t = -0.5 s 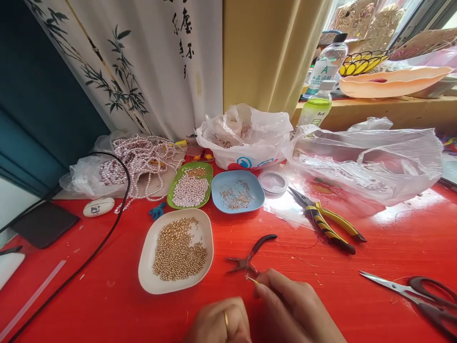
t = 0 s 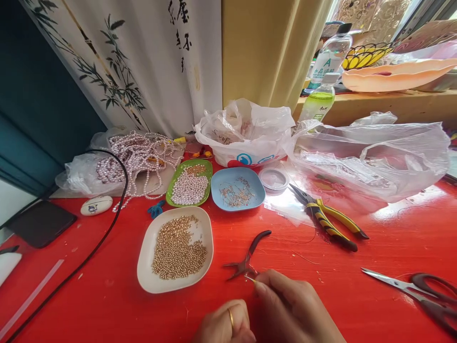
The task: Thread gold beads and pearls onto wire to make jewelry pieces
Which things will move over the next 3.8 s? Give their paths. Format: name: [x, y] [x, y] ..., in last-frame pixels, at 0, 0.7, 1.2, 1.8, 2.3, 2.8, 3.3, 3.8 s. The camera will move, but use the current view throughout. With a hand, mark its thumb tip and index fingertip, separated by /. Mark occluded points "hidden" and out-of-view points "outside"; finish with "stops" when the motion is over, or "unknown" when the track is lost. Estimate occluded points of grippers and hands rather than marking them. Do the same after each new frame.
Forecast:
yellow tweezers: [253, 281] [260, 277] [252, 287] [253, 286] [263, 287] [273, 290] [277, 290] [281, 262]
thin wire strung with beads: hidden [244, 276] [243, 284] [243, 283] [247, 284] [249, 293] [250, 294] [248, 288]
right hand: [256, 281]/[262, 311] [266, 280]/[264, 303] [261, 292]/[254, 308] [263, 290]/[261, 314] [262, 288]/[259, 303] [251, 291]/[253, 314] [258, 291]/[257, 309] [267, 260]/[265, 267]

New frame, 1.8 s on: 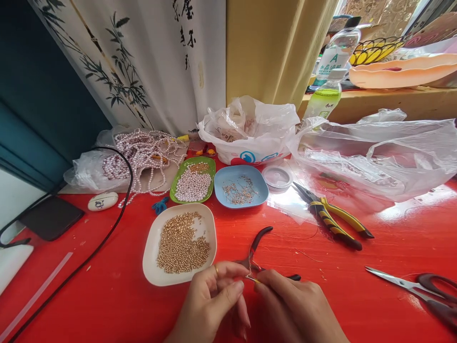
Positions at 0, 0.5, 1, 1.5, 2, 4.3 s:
yellow tweezers: [256, 281] [266, 282] [276, 285] [280, 285] [284, 258] [315, 223]
small black-handled pliers: [251, 260] [251, 260] [251, 260] [251, 260] [251, 260] [326, 204]
thin wire strung with beads: [246, 278] [250, 279] [252, 287] [253, 289] [251, 283] [227, 246]
left hand: [246, 277]/[248, 277] [246, 277]/[248, 282] [251, 288]/[250, 294] [251, 289]/[247, 296] [253, 282]/[246, 289] [218, 243]/[221, 249]
right hand: [266, 285]/[263, 308] [265, 283]/[261, 298] [254, 286]/[255, 308] [261, 286]/[259, 304] [270, 256]/[268, 263] [344, 244]/[322, 238]

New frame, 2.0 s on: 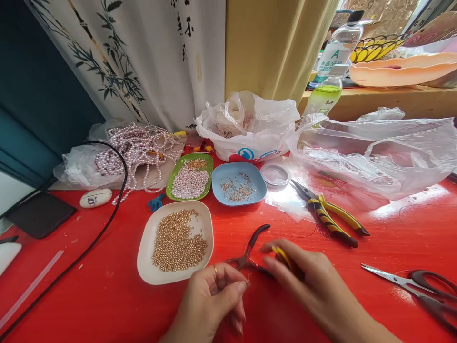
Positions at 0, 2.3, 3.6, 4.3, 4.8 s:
yellow tweezers: [283, 256] [315, 221] stops
small black-handled pliers: [247, 258] [324, 201] hidden hidden hidden
thin wire strung with beads: [248, 281] [225, 244] [229, 239] stops
left hand: [251, 280]/[244, 287] [216, 241]/[218, 247] [226, 239]/[225, 244] stops
right hand: [268, 254]/[265, 261] [343, 242]/[320, 236] unknown

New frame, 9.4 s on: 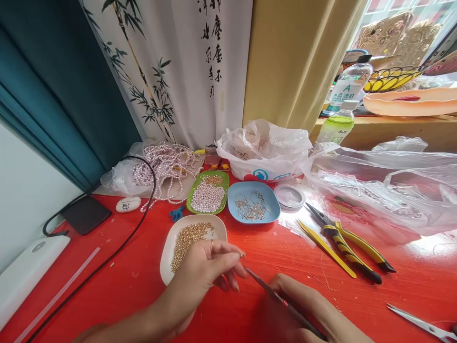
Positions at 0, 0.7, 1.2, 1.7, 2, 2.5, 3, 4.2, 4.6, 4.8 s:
small black-handled pliers: hidden hidden hidden hidden [329, 232] [314, 239] [291, 277] stops
yellow and black long-nose pliers: [344, 239] [344, 239] [344, 239] [344, 239] [344, 239] [344, 239] [344, 239] [402, 266] [323, 253] [317, 247]
thin wire strung with beads: [243, 256] [232, 234] [239, 293] outside outside outside outside [253, 328] outside outside
left hand: [239, 254]/[243, 260] [219, 228]/[218, 222] [215, 227]/[216, 219] [282, 262]/[286, 247] [320, 278]/[323, 266] [314, 259]/[309, 259] [275, 207]/[269, 205] [262, 188]/[259, 185] [280, 201]/[273, 199] [289, 213]/[280, 210]

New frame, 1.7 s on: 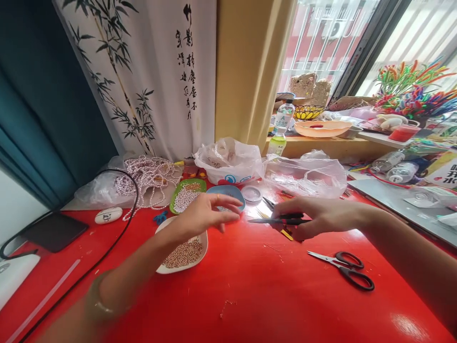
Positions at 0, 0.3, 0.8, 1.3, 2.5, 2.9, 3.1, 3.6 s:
small black-handled pliers: hidden [274, 212] [269, 222] [258, 256] stops
yellow and black long-nose pliers: [271, 206] [271, 206] [271, 206] [271, 206] [295, 215] [261, 215] [258, 212] [257, 212]
thin wire strung with beads: [227, 307] [230, 311] [228, 316] [230, 298] [228, 282] [228, 283] [229, 286] [229, 288]
left hand: [238, 220]/[242, 215] [258, 225]/[261, 222] [258, 221]/[258, 225] [239, 198]/[235, 198] [230, 186]/[228, 185] [240, 192]/[237, 192] [245, 198]/[241, 199] [246, 202]/[243, 203]

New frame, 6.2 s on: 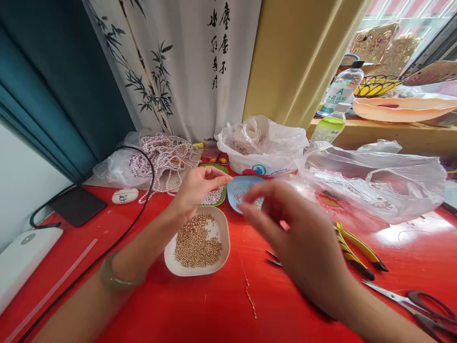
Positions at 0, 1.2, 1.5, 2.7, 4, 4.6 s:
thin wire strung with beads: [249, 295] [239, 217] [244, 210] stops
left hand: [232, 179]/[228, 180] [223, 191]/[226, 190] [239, 201]/[239, 200] [242, 209]/[241, 206] stops

